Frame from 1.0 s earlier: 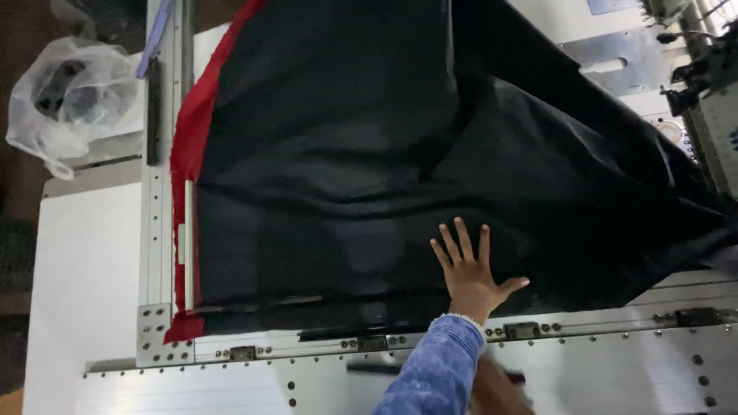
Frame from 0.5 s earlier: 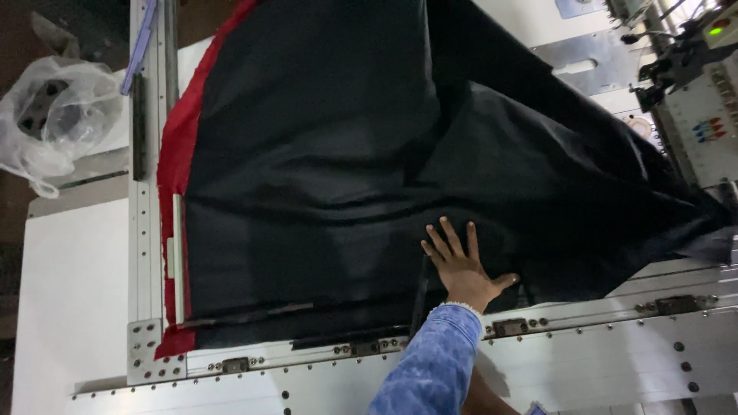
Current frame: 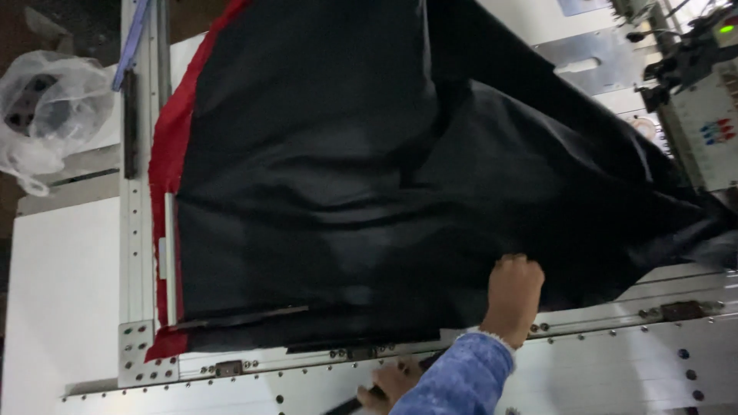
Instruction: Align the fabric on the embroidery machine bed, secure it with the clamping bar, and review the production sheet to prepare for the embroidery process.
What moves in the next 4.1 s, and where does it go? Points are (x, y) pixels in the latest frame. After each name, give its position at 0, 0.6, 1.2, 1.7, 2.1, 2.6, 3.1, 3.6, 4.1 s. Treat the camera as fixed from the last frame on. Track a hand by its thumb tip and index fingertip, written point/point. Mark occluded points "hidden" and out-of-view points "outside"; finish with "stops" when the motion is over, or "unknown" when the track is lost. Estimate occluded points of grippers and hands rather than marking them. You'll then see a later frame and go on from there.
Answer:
black fabric with red edge: (392, 179) (389, 181) (387, 179) (391, 172) (391, 172) (393, 179) (387, 169) (384, 169) (376, 145)
black clamping bar: (360, 345) (360, 345) (360, 345) (360, 345) (360, 345) (360, 345) (386, 345) (411, 345) (590, 319)
left hand: (528, 278)/(528, 284) (545, 275)/(546, 288) (537, 281)/(533, 290) (543, 256)/(517, 221) (545, 246)/(520, 219) (538, 245)/(517, 218) (539, 247)/(520, 219) (425, 256)/(429, 257) (600, 214)/(622, 215)

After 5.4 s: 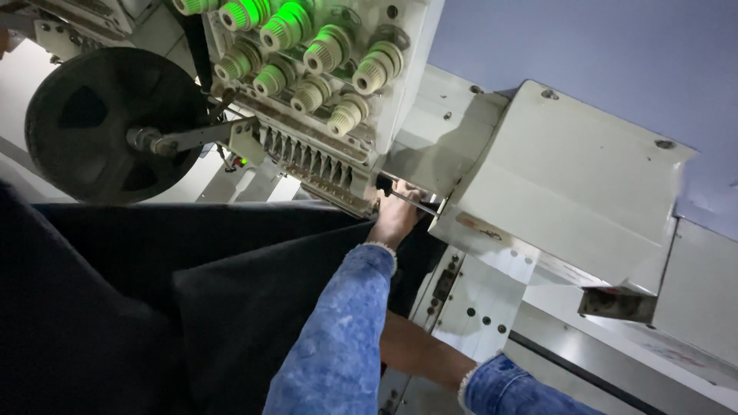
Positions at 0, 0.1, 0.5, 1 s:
left hand: (425, 213)/(418, 200) (417, 211)/(420, 202) (409, 211)/(409, 209) (421, 201)/(425, 191)
right hand: (345, 356)/(330, 325) (342, 344)/(328, 316) (377, 341)/(341, 349) (382, 322)/(342, 326)

